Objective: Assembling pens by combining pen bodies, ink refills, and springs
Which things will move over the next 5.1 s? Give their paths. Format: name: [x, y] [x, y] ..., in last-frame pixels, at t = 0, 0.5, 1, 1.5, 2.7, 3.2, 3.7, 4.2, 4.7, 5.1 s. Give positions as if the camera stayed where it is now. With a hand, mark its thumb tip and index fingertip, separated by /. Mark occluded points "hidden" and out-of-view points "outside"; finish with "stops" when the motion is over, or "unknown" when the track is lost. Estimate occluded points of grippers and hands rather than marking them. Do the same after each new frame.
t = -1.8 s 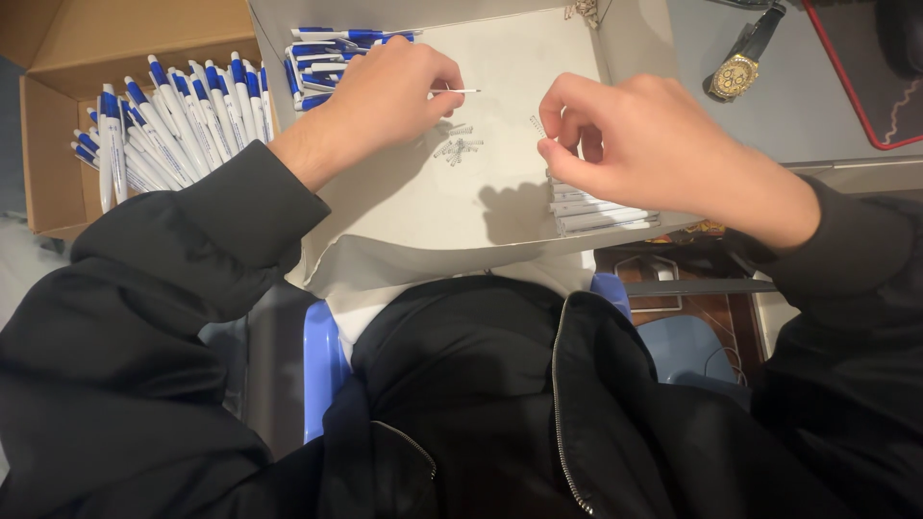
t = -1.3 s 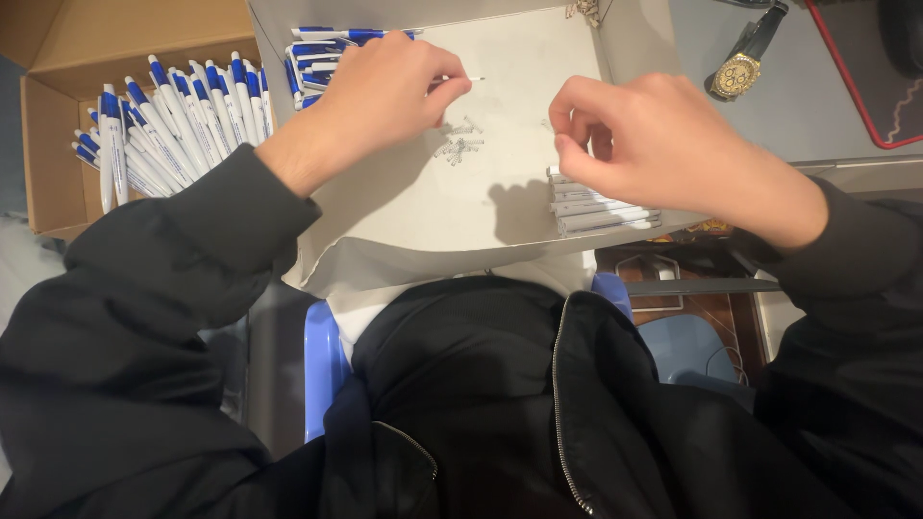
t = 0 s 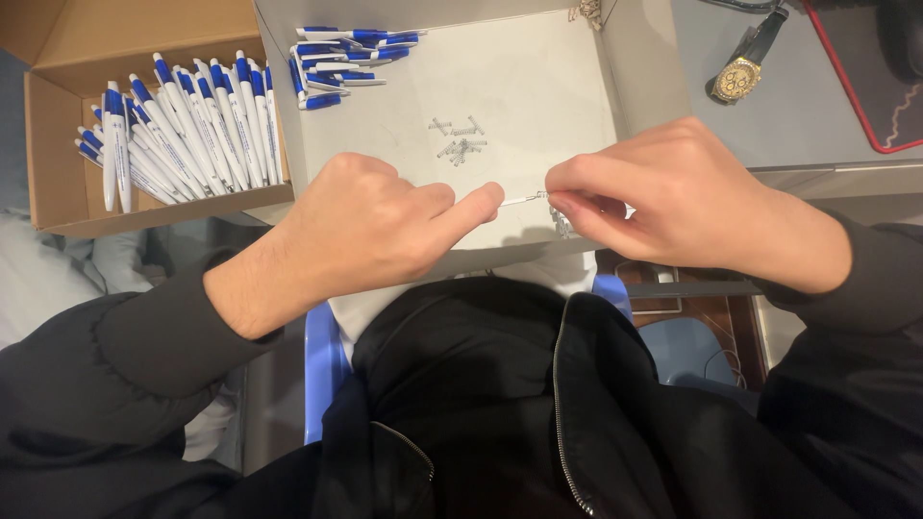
thin white ink refill: [505, 203] [515, 217] [485, 208] [466, 204] [471, 196] [495, 206] hidden hidden hidden hidden
small metal spring: [538, 195] [520, 214] [498, 205] [477, 201] [484, 193] hidden hidden hidden hidden hidden
white printed pen barrel: hidden hidden [590, 170] [586, 170] [574, 163] [560, 204] [520, 198] [460, 199] [459, 186] [459, 168]
left hand: [405, 187]/[477, 196] [504, 211]/[475, 210] [468, 211]/[429, 220] [448, 207]/[402, 222] [456, 200]/[436, 191] [474, 208]/[462, 195] [493, 190]/[489, 183] [450, 188]/[435, 188] [443, 183]/[450, 176] [447, 167]/[456, 157]
right hand: [561, 190]/[560, 192] [534, 211]/[533, 204] [561, 155]/[566, 143] [579, 156]/[588, 159] [578, 159]/[581, 150] [556, 202]/[553, 186] [531, 200]/[554, 189] [578, 17]/[577, 22] [607, 19]/[601, 35] [615, 18]/[599, 36]

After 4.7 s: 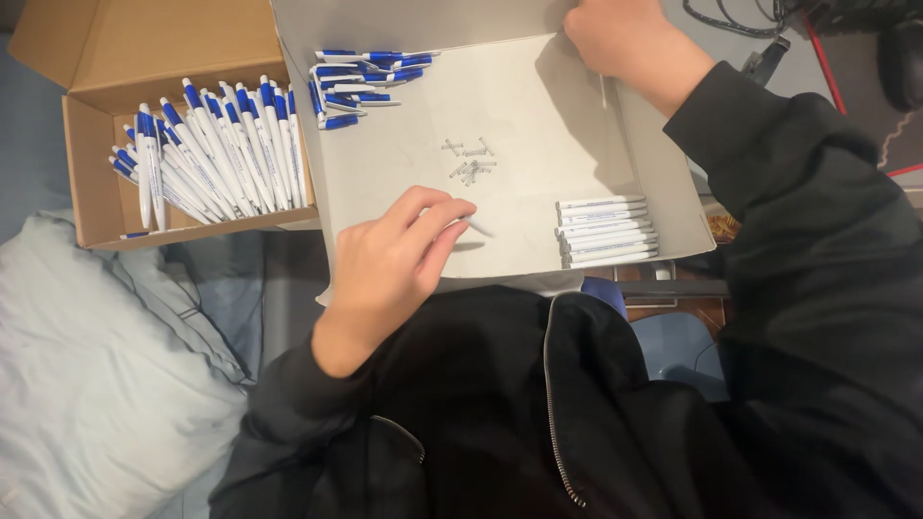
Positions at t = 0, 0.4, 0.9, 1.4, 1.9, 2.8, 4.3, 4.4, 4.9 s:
white printed pen barrel: [472, 223] [472, 203] [476, 185] [489, 172] [491, 175] [488, 174] hidden hidden hidden
blue pen cap with white clip: [339, 121] [339, 121] [339, 121] [339, 121] [339, 121] hidden hidden hidden [384, 127]
left hand: [458, 220]/[464, 214] [461, 202]/[469, 192] [470, 181]/[478, 173] [481, 177]/[486, 174] [486, 185]/[491, 172] [491, 191]/[490, 175] [324, 105]/[336, 121] [320, 103]/[336, 121] [372, 123]/[355, 120]
right hand: [615, 35]/[608, 51] [623, 35]/[606, 52] [579, 12]/[586, 13] [518, 162]/[523, 164] [518, 181]/[508, 184] [507, 183]/[495, 184] [512, 169]/[489, 159] [516, 168]/[489, 152] [524, 158]/[497, 147]

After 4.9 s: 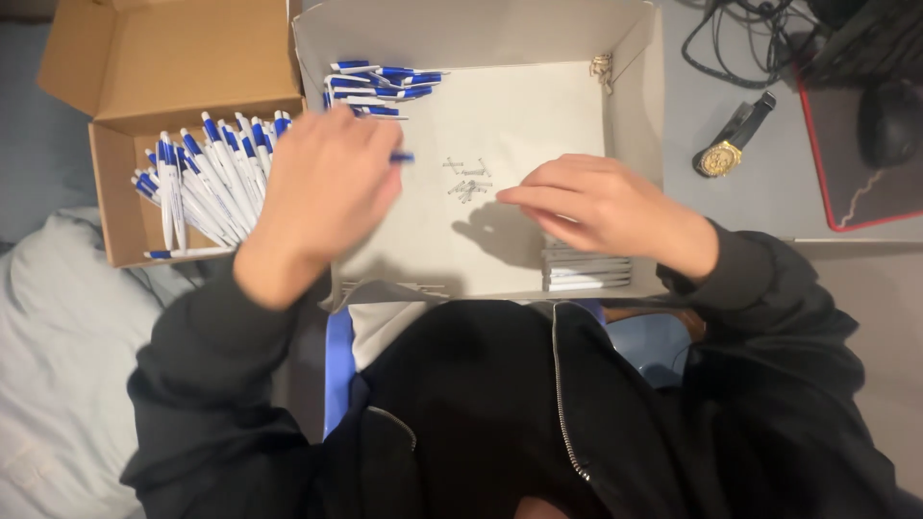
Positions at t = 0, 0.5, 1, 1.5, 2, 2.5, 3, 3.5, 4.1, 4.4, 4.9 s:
white printed pen barrel: hidden [480, 280] [473, 296] [485, 300] [496, 304] [502, 307] [494, 317] [490, 311] [485, 305] [491, 311] [506, 313]
blue pen cap with white clip: [399, 157] [435, 284] [450, 293] [474, 297] [475, 299] [476, 299] [472, 308] [473, 313] [413, 301] [421, 301] [431, 309]
left hand: [390, 161]/[375, 158] [422, 291]/[427, 272] [435, 300]/[446, 280] [468, 303]/[474, 290] [468, 309]/[478, 294] [467, 305]/[478, 291] [464, 314]/[475, 301] [469, 321]/[478, 311] [428, 308]/[431, 299] [429, 310]/[440, 294] [431, 321]/[452, 295]
right hand: [527, 205]/[503, 197] [525, 280]/[491, 269] [480, 300]/[463, 276] [495, 310]/[478, 288] [499, 301]/[491, 301] [486, 303]/[474, 291] [488, 318]/[477, 302] [491, 318]/[474, 311] [535, 305]/[535, 298] [539, 311]/[536, 305] [554, 311]/[550, 299]

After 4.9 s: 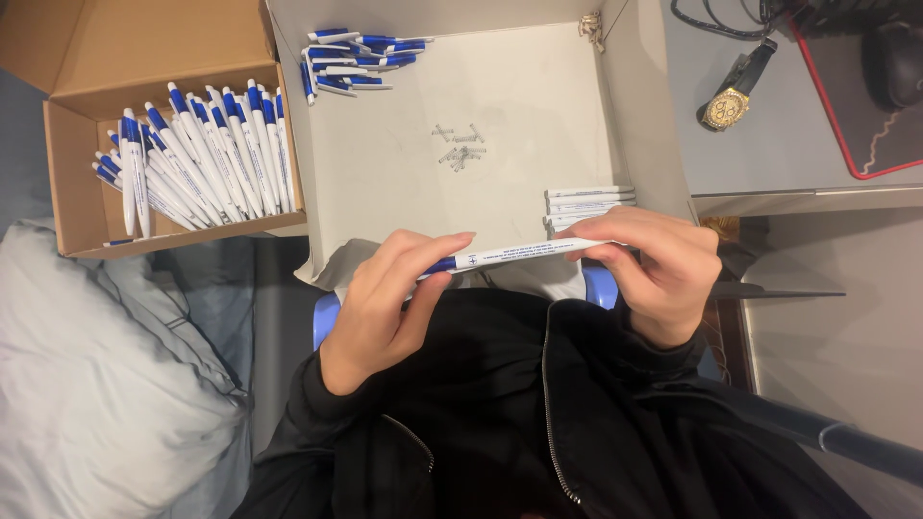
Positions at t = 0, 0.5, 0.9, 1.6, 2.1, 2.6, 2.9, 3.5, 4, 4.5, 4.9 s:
white printed pen barrel: [528, 251] [531, 259] [529, 266] [523, 258] [529, 258] [532, 261] [533, 264] [533, 272] [528, 253] stops
blue pen cap with white clip: [440, 265] [454, 272] [452, 281] [441, 275] [442, 273] [444, 279] [447, 280] [450, 283] [435, 275] stops
left hand: [441, 274]/[463, 238] [457, 279]/[479, 251] [460, 285]/[482, 260] [462, 279]/[471, 257] [463, 281]/[478, 245] [472, 284]/[481, 256] [475, 283]/[479, 263] [472, 284]/[477, 271] [468, 278]/[466, 261] [461, 273]/[459, 251] [472, 278]/[472, 254]
right hand: [586, 238]/[578, 230] [592, 249]/[577, 257] [597, 255]/[590, 281] [571, 243]/[566, 240] [576, 251]/[567, 245] [578, 252]/[570, 260] [585, 252]/[580, 271] [593, 262]/[601, 289] [566, 255]/[575, 220] [566, 246]/[566, 246] [570, 247]/[567, 240]

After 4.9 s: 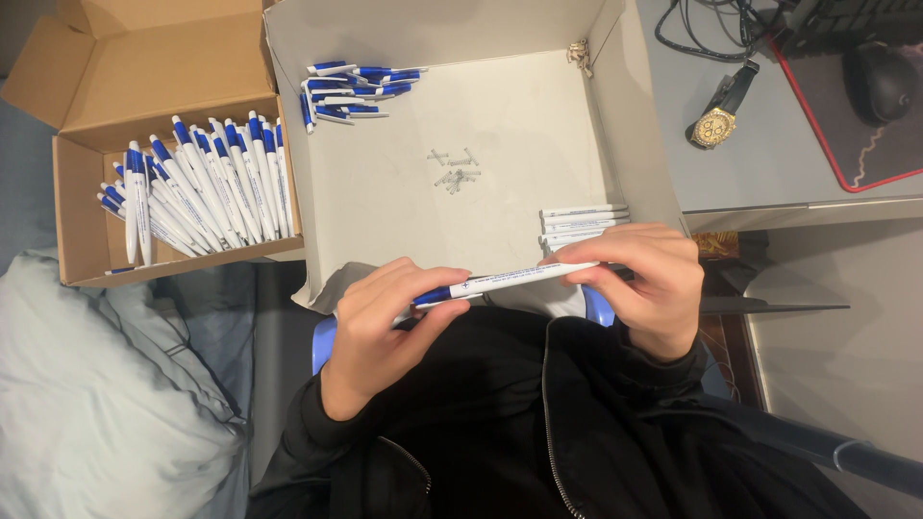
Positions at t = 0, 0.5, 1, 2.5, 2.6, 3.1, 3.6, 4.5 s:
left hand: [468, 298]/[466, 275] [473, 301]/[471, 283] [469, 298]/[472, 286] [449, 289]/[449, 272] [451, 289]/[450, 272] [455, 287]/[460, 275] [455, 286]/[460, 276] [440, 282]/[442, 265]
right hand: [563, 265]/[561, 259] [570, 270]/[574, 284] [585, 266]/[601, 314] [562, 261]/[555, 255] [563, 266]/[558, 259] [578, 274]/[578, 300] [587, 276]/[581, 302] [564, 252]/[562, 242]

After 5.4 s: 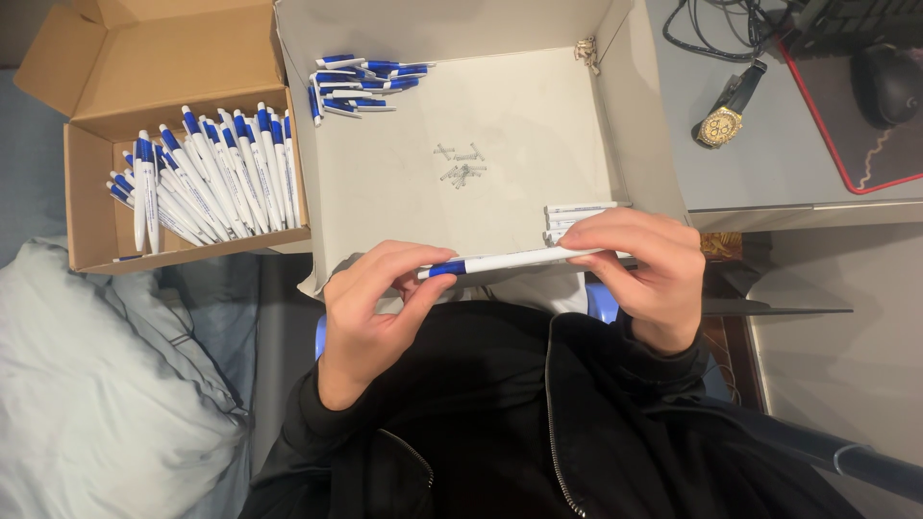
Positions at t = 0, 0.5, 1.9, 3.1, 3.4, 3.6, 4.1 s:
blue pen cap with white clip: [446, 268] [445, 270] [448, 275] [443, 281] [443, 281] [443, 277] [440, 250]
left hand: [450, 271]/[450, 255] [450, 271]/[452, 259] [457, 277]/[453, 267] [454, 289]/[453, 274] [455, 288]/[450, 272] [457, 286]/[444, 264] [420, 260]/[417, 239]
right hand: [568, 246]/[566, 248] [569, 247]/[563, 249] [567, 258]/[569, 255] [564, 265]/[565, 264] [564, 264]/[565, 263] [567, 261]/[565, 254] [583, 249]/[568, 239]

